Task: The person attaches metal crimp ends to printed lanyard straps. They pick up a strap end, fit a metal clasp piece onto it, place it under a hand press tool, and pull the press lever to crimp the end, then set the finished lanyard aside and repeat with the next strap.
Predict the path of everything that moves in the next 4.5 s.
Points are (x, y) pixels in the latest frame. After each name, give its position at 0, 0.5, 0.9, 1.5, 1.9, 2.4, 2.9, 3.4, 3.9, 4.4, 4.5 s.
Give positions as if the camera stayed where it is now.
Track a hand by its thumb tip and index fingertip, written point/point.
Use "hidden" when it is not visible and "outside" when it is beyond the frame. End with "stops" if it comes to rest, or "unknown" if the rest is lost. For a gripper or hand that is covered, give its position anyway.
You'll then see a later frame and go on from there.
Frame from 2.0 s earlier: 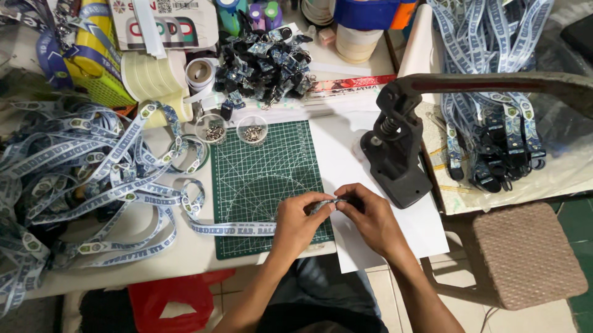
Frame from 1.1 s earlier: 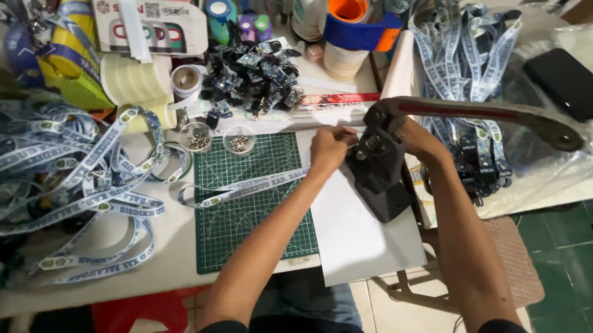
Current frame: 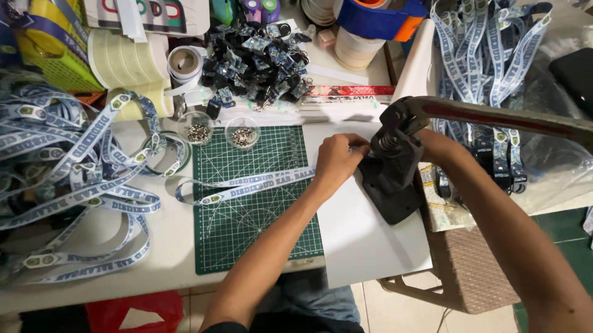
hand press lever with red stripe: (505, 116) (505, 116) (505, 116) (505, 116) (505, 116) (505, 116) (505, 116) (468, 142) (468, 154) (450, 157) (448, 159)
left hand: (367, 148)/(366, 144) (362, 139)/(362, 136) (364, 152)/(371, 144) (366, 145)/(366, 141) (366, 147)/(368, 141) (372, 158)/(373, 147) (372, 157)/(370, 148) (370, 156)/(372, 147) (430, 149)/(431, 112) (549, 279)/(546, 211) (533, 282)/(540, 214)
right hand: (388, 147)/(384, 144) (394, 146)/(389, 139) (396, 147)/(392, 144) (392, 133)/(386, 116) (391, 121)/(385, 111) (391, 134)/(384, 122) (469, 102)/(480, 91) (462, 154)/(470, 165) (470, 151)/(464, 160) (463, 174)/(453, 157) (468, 185)/(460, 163)

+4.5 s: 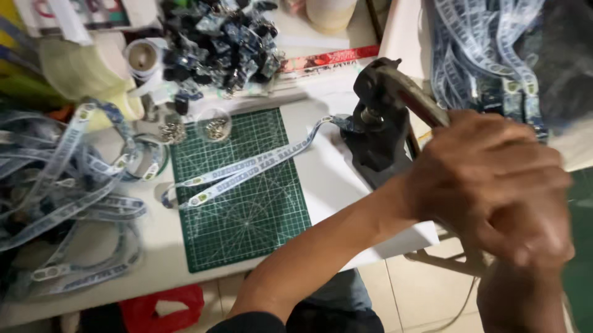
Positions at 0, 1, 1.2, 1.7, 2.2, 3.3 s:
blue printed lanyard with black buckle: (262, 165) (262, 165) (262, 165) (275, 155) (280, 154) (261, 171)
hand press lever with red stripe: (440, 120) (514, 66) stops
left hand: (546, 261)/(558, 175) (296, 122)/(297, 107) (299, 134)/(298, 121) (346, 122)/(341, 109) (359, 121)/(354, 115) (280, 161)/(287, 147)
right hand: (463, 150)/(454, 124) (417, 279)/(407, 245) (474, 285)/(466, 247) (456, 124)/(452, 117) (401, 111)/(406, 115) (355, 188)/(340, 196)

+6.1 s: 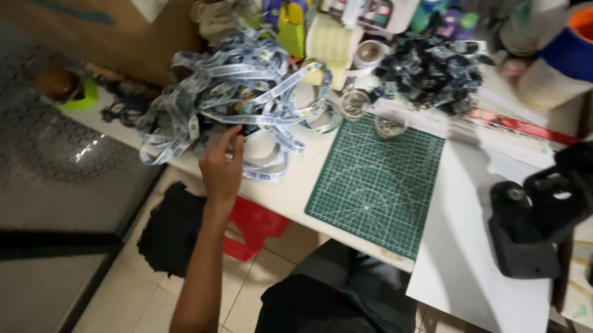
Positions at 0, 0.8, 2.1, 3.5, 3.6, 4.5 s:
blue printed lanyard with black buckle: hidden (224, 149) (224, 142) (320, 177) stops
left hand: (243, 137)/(240, 127) (201, 158)/(196, 156) (194, 133)/(195, 134) (387, 161)/(391, 158) (387, 172)/(390, 169) (383, 182)/(384, 178)

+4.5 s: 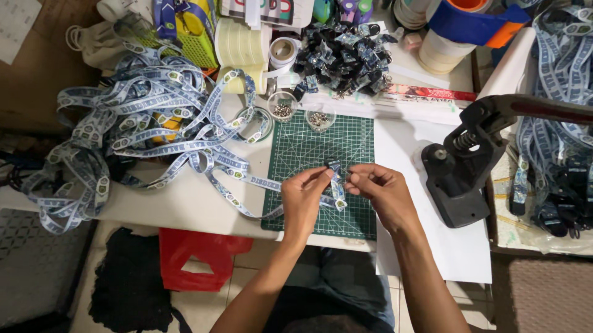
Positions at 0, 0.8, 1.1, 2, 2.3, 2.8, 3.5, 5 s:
left hand: (329, 173)/(329, 168) (338, 179)/(339, 172) (338, 182)/(339, 173) (343, 184)/(343, 174) (346, 190)/(346, 181) (339, 184)/(337, 177) (343, 192)/(344, 183) (326, 188)/(322, 181)
right hand: (355, 176)/(350, 172) (348, 179)/(346, 175) (348, 181)/(348, 168) (351, 183)/(349, 183) (354, 189)/(352, 191) (348, 184)/(347, 188) (356, 193)/(352, 190) (335, 188)/(336, 189)

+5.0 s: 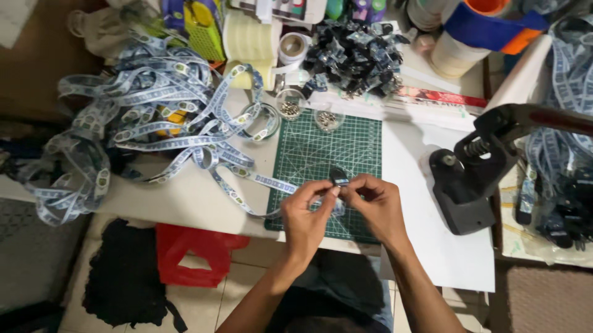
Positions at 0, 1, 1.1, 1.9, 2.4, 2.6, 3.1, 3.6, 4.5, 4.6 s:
blue printed lanyard with black buckle: (275, 186) (267, 194) (269, 195) (266, 223) (271, 208) (273, 205) (274, 205) (280, 208) (342, 189) (341, 189)
left hand: (333, 190)/(329, 183) (270, 161)/(270, 146) (273, 162)/(270, 145) (323, 177)/(325, 171) (338, 185)/(338, 180) (343, 189)/(344, 182) (348, 193)/(348, 184) (352, 194)/(352, 187) (447, 150)/(443, 150) (447, 152)/(443, 153)
right hand: (342, 190)/(342, 192) (288, 97)/(294, 95) (293, 96)/(300, 95) (346, 199)/(340, 191) (355, 191)/(353, 187) (355, 192)/(352, 188) (355, 195)/(354, 192) (357, 195)/(356, 197) (474, 152)/(468, 145) (471, 157)/(467, 148)

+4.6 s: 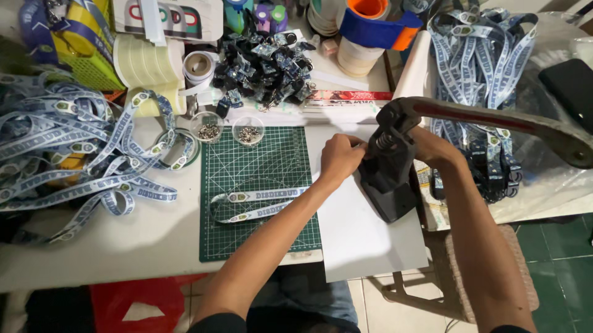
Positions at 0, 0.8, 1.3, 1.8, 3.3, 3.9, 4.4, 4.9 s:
blue printed lanyard with black buckle: (278, 200) (269, 203) (273, 203) (274, 205) (304, 198) (279, 198) (279, 198) (281, 213)
hand press lever with red stripe: (500, 118) (500, 118) (500, 118) (497, 136) (445, 154) (465, 112) (458, 114) (468, 112)
left hand: (367, 146)/(364, 147) (357, 150)/(351, 146) (368, 162)/(369, 152) (367, 165)/(367, 154) (510, 210)/(527, 175) (366, 159)/(368, 143) (355, 145)/(356, 135) (312, 156)/(311, 144)
right hand: (389, 146)/(386, 138) (384, 140)/(383, 141) (392, 143)/(387, 140) (484, 152)/(490, 148) (459, 190)/(464, 200) (461, 113)/(457, 103) (458, 110)/(450, 102) (460, 138)/(498, 109)

